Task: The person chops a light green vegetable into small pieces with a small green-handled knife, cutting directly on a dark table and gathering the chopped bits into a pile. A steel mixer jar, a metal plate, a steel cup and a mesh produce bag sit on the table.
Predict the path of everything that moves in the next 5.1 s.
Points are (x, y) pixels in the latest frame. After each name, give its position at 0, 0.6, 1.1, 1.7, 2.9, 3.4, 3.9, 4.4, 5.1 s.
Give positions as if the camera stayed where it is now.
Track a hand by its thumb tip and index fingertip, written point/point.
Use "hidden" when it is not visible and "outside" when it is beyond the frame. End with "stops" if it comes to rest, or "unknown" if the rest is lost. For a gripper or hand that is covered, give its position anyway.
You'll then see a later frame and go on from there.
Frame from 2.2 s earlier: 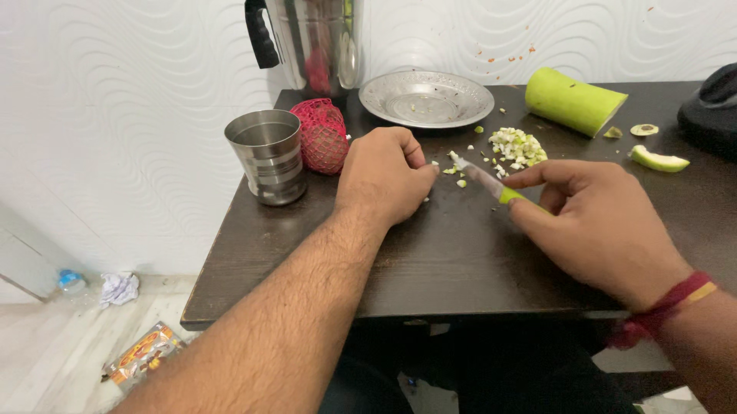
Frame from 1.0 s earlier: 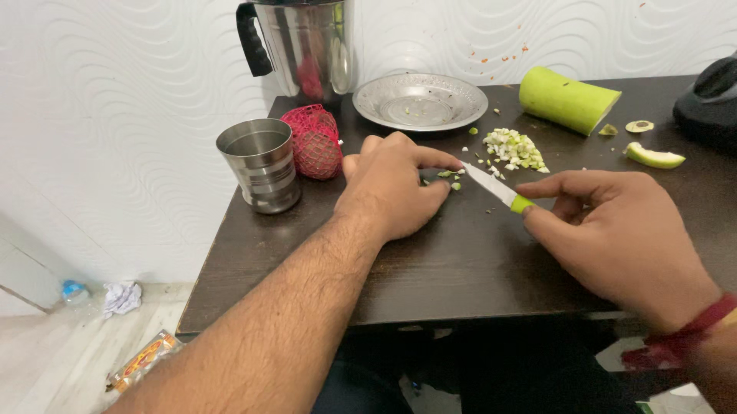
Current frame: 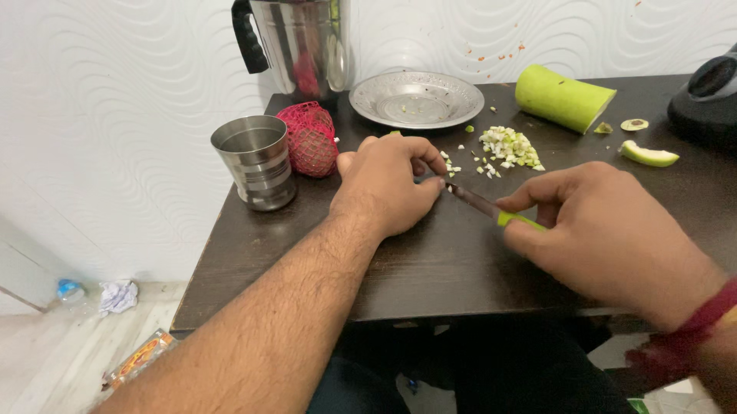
small green-handled knife: (501, 216) (506, 189) (519, 193) (506, 195) (506, 180) (487, 183) (463, 180) (458, 182) (482, 174)
left hand: (438, 188)/(441, 172) (452, 186)/(468, 166) (457, 182)/(458, 172) (406, 133)/(417, 129) (421, 170)/(415, 154) (418, 169)/(415, 168) (425, 167)/(419, 168) (424, 169)/(420, 172) (426, 175)/(422, 175)
right hand: (517, 234)/(519, 215) (525, 203)/(524, 187) (544, 206)/(545, 193) (529, 211)/(534, 198) (525, 195)/(525, 181) (507, 199)/(504, 180) (477, 194)/(474, 175) (465, 196)/(467, 179) (498, 190)/(494, 177)

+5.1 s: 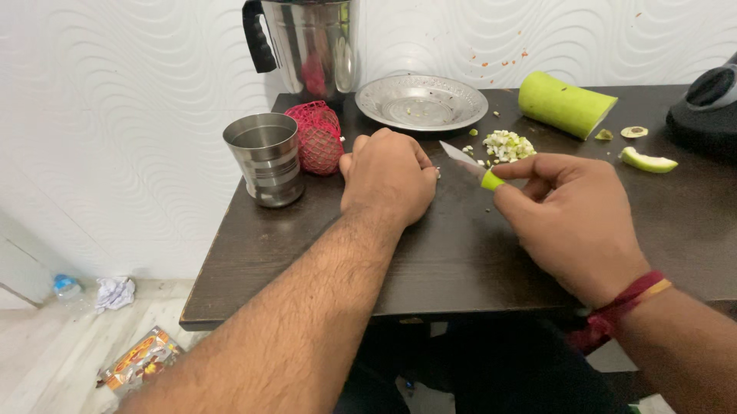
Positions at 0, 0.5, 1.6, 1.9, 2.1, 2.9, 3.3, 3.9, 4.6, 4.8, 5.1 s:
small green-handled knife: (486, 177) (475, 192) (472, 192) (464, 193) (489, 204) (479, 186) (472, 188) (486, 184) (493, 177) (482, 187) (477, 188)
right hand: (502, 193)/(498, 180) (488, 202)/(487, 188) (487, 210)/(488, 199) (471, 208)/(478, 192) (509, 218)/(506, 208) (494, 197)/(484, 189) (490, 200)/(486, 185) (500, 193)/(495, 185) (513, 185)/(507, 175) (502, 199)/(499, 188) (496, 201)/(492, 190)

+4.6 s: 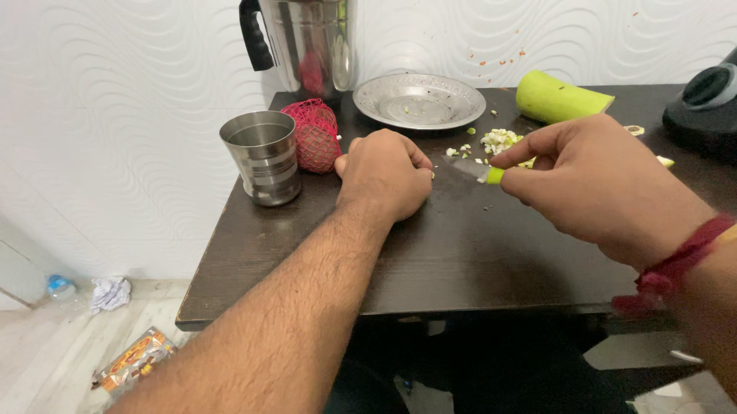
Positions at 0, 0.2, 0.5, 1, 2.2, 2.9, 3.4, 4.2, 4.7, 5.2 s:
small green-handled knife: (489, 175) (479, 186) (474, 187) (470, 194) (483, 188) (483, 193) (488, 188) (480, 196) (486, 200) (498, 193)
left hand: (423, 179)/(428, 179) (427, 176)/(423, 180) (423, 177)/(421, 180) (417, 177)/(419, 180) (415, 177)/(423, 177) (417, 176)/(430, 175) (416, 179)/(422, 176) (424, 179)/(407, 142) (405, 171)/(411, 148) (391, 156)/(403, 138)
right hand: (509, 183)/(503, 173) (498, 197)/(495, 186) (492, 199)/(489, 188) (486, 209)/(485, 193) (497, 201)/(497, 191) (496, 209)/(496, 198) (507, 201)/(503, 189) (495, 212)/(496, 200) (510, 213)/(500, 199) (521, 215)/(521, 195)

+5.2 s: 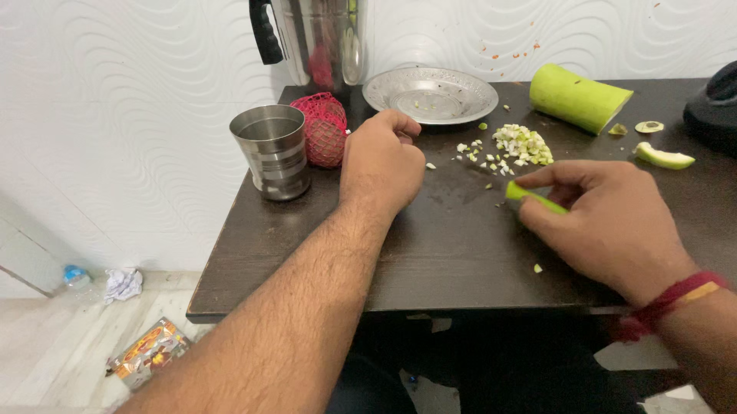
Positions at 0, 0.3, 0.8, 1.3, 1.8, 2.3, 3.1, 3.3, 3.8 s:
small green-handled knife: (509, 189) (491, 196) (501, 190) (513, 176) (476, 173) (472, 182) (471, 194) (475, 194) (464, 188)
small light green vegetable piece: hidden hidden hidden (422, 160) (438, 168) (440, 170) (447, 171) stops
left hand: (400, 150)/(412, 132) (396, 152)/(406, 132) (406, 165)/(411, 142) (411, 168)/(421, 146) (419, 161)/(426, 144) (425, 161)/(428, 155) (433, 168)/(443, 165) (429, 159)/(441, 160) (410, 158)/(426, 136)
right hand: (532, 211)/(533, 192) (515, 218)/(514, 196) (520, 208)/(527, 192) (534, 195)/(535, 179) (495, 188)/(495, 174) (488, 201)/(489, 187) (483, 204)/(491, 201) (494, 209)/(493, 195) (491, 212)/(485, 192)

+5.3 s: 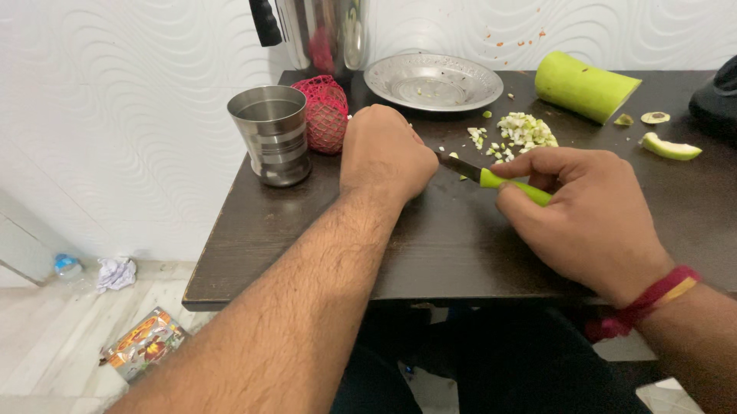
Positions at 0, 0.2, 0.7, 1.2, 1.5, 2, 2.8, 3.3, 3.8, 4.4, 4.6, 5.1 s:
small green-handled knife: (484, 177) (485, 173) (471, 184) (487, 179) (480, 181) (475, 186) (497, 178) (496, 186) (525, 161) (496, 177) (487, 181) (477, 181)
left hand: (410, 142)/(406, 150) (418, 154)/(418, 156) (430, 160)/(419, 156) (422, 155)/(402, 145) (425, 154)/(403, 142) (423, 154)/(405, 147) (428, 160)/(441, 153) (433, 168)/(448, 162) (433, 169)/(445, 161) (419, 151)/(422, 152) (429, 159)/(423, 162) (434, 159)/(428, 163)
right hand: (509, 191)/(505, 176) (512, 188)/(507, 173) (480, 201)/(491, 189) (507, 201)/(503, 184) (501, 202)/(490, 173) (493, 207)/(486, 183) (523, 194)/(509, 174) (531, 195)/(519, 189) (553, 178)/(544, 166) (523, 199)/(512, 177) (508, 197)/(504, 180) (483, 196)/(485, 175)

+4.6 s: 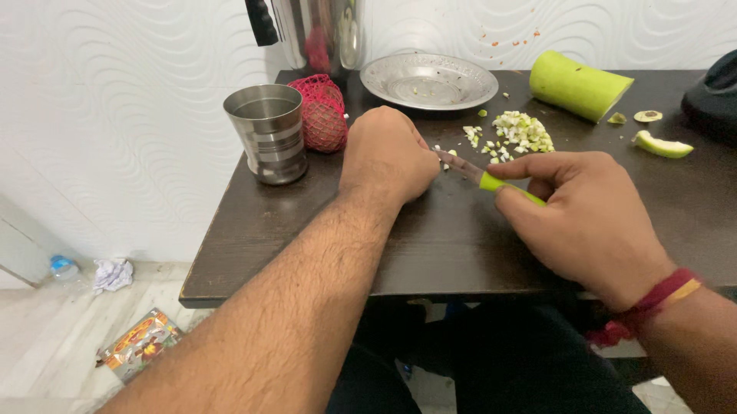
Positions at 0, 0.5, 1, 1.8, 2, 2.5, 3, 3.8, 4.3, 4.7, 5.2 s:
small green-handled knife: (484, 179) (473, 179) (501, 166) (483, 167) (475, 173) (474, 181) (482, 148) (521, 131) (509, 187) (502, 195) (506, 190)
left hand: (426, 158)/(420, 160) (430, 158)/(425, 161) (410, 151)/(413, 148) (415, 152)/(416, 157) (422, 153)/(418, 156) (416, 152)/(416, 154) (436, 120)/(431, 143) (462, 181)/(475, 161) (447, 170)/(448, 174) stops
right hand: (504, 195)/(500, 179) (479, 194)/(482, 174) (531, 187)/(520, 163) (507, 185)/(498, 164) (501, 190)/(493, 171) (503, 201)/(506, 188) (503, 168)/(492, 144) (526, 152)/(527, 127) (533, 214)/(524, 188) (526, 219)/(517, 191) (532, 216)/(522, 189)

